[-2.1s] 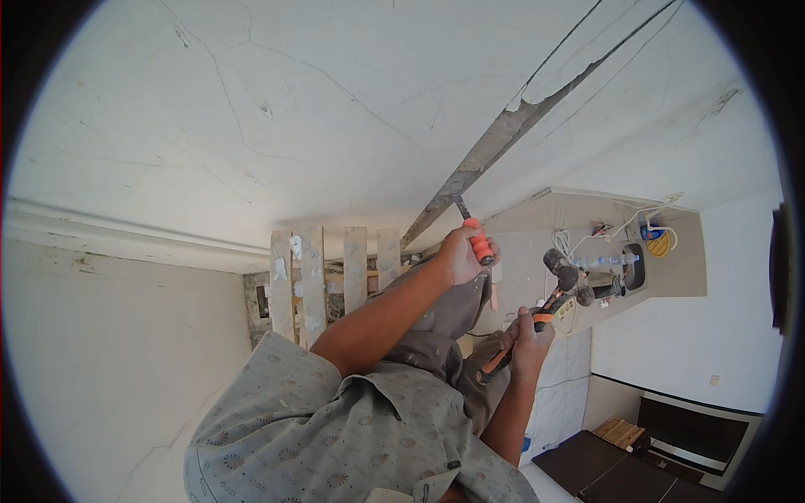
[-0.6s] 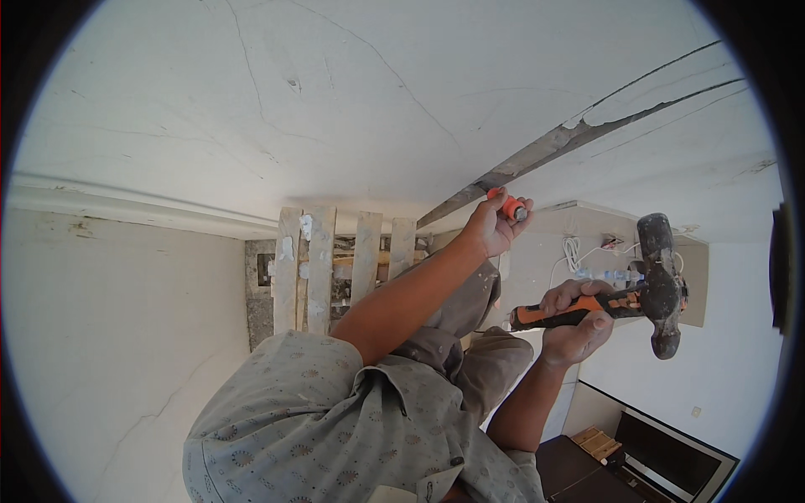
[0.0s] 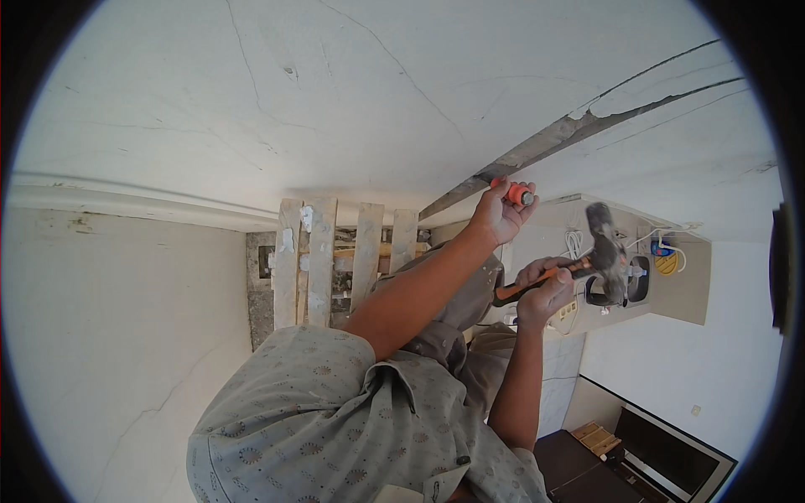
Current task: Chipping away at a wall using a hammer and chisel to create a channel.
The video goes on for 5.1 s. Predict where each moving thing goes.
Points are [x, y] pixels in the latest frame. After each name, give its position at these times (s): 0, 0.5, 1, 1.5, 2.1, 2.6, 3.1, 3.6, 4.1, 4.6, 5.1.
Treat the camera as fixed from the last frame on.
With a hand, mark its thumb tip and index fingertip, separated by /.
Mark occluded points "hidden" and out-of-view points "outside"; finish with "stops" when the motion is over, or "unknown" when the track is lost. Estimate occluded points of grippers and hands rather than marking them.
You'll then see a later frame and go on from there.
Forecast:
chisel with orange handle: [514, 192] [510, 193] [494, 208] [493, 204] [482, 216] [481, 210] [500, 194] [491, 207] [471, 228] [489, 208] [494, 205]
ball-peen hammer with orange and black handle: [572, 269] [536, 243] [597, 302] [564, 283] [556, 265] [521, 260] [546, 260] [550, 267] [512, 288] [567, 350] [575, 350]
left hand: [506, 177]/[512, 182] [502, 179]/[506, 182] [492, 196]/[494, 200] [486, 185]/[492, 193] [480, 207]/[485, 213] [479, 186]/[483, 194] [492, 179]/[500, 185] [485, 190]/[492, 198] [480, 220]/[480, 226] [496, 194]/[493, 198] [497, 191]/[494, 192]
right hand: [568, 262]/[546, 260] [532, 241]/[517, 260] [590, 312]/[568, 290] [561, 286]/[539, 288] [545, 270]/[531, 275] [511, 262]/[504, 280] [528, 259]/[519, 274] [539, 269]/[525, 276] [506, 294]/[496, 307] [542, 317]/[538, 318] [559, 311]/[547, 313]

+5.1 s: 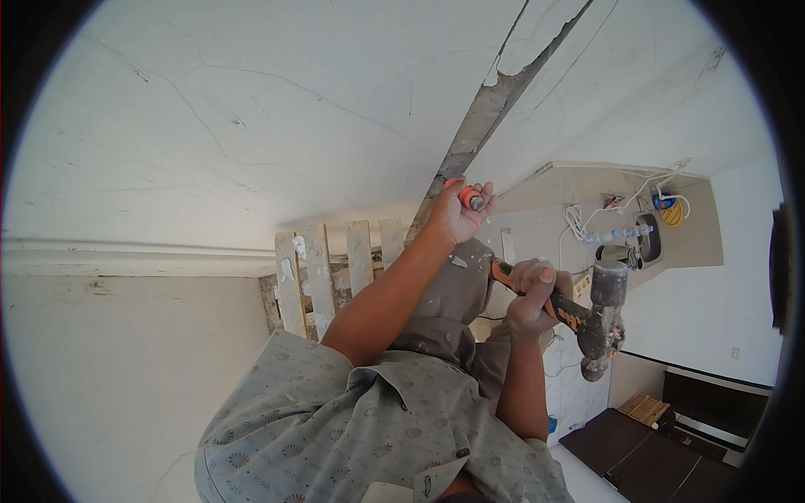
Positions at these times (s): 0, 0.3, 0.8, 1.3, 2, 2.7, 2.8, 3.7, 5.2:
chisel with orange handle: [465, 195] [465, 184] [459, 218] [464, 199] [463, 181] [455, 221] [452, 210] [458, 191] [461, 202]
ball-peen hammer with orange and black handle: [569, 312] [538, 247] [509, 265] [526, 273] [531, 231] [543, 268] [572, 271] [497, 224] [502, 248]
left hand: [465, 181]/[463, 182] [458, 171]/[463, 173] [466, 208]/[468, 210] [467, 185]/[464, 186] [456, 168]/[463, 168] [457, 204]/[459, 211] [447, 191]/[453, 198] [449, 177]/[459, 176] [457, 188]/[460, 189]
right hand: [541, 276]/[532, 282] [513, 246]/[514, 264] [488, 267]/[491, 280] [507, 253]/[506, 265] [511, 230]/[511, 246] [527, 268]/[524, 277] [561, 270]/[551, 273] [490, 221]/[490, 236] [491, 250]/[496, 258]

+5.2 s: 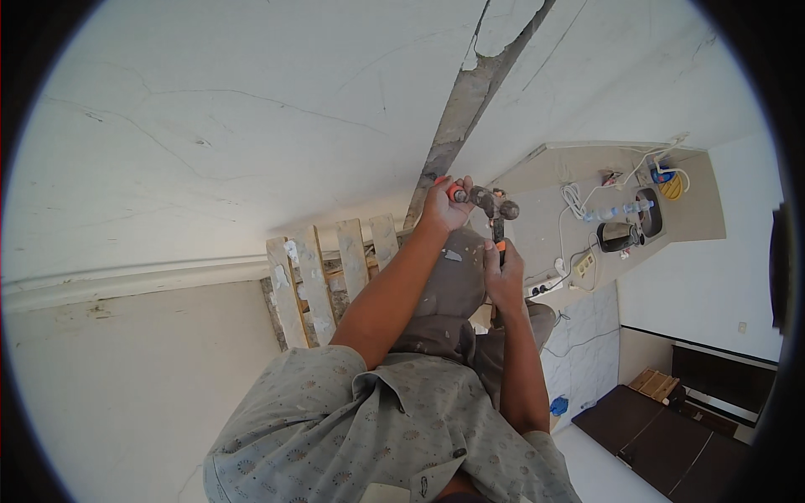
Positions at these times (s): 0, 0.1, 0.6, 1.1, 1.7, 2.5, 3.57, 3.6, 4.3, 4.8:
chisel with orange handle: [453, 191] [457, 187] [448, 196] [450, 193] [443, 186] [437, 194] [371, 236] [367, 236] [367, 245] [369, 246]
ball-peen hammer with orange and black handle: [498, 239] [518, 241] [522, 243] [501, 245] [475, 222] [471, 257] [463, 260] [463, 260] [467, 262] [473, 266]
left hand: [447, 177]/[451, 178] [449, 175]/[453, 175] [449, 184]/[453, 186] [449, 180]/[452, 181] [443, 173]/[450, 170] [434, 178]/[439, 182] [384, 238]/[381, 236] [380, 241]/[376, 238] [379, 256]/[365, 250] [382, 257]/[366, 251]
right hand: [486, 242]/[493, 249] [494, 243]/[496, 252] [511, 247]/[508, 260] [487, 256]/[491, 256] [473, 226]/[477, 232] [464, 258]/[470, 262] [457, 265]/[465, 266] [458, 264]/[464, 267] [462, 267]/[468, 267] [464, 268]/[471, 269]

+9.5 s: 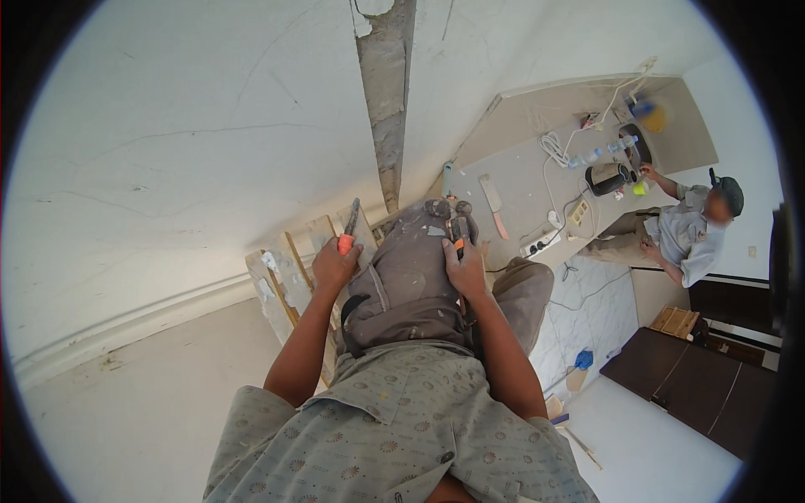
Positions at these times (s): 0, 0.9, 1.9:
chisel with orange handle: [346, 239] [395, 187] [400, 178]
left hand: [360, 247]/[343, 245] [397, 169]/[403, 177] [401, 162]/[405, 167]

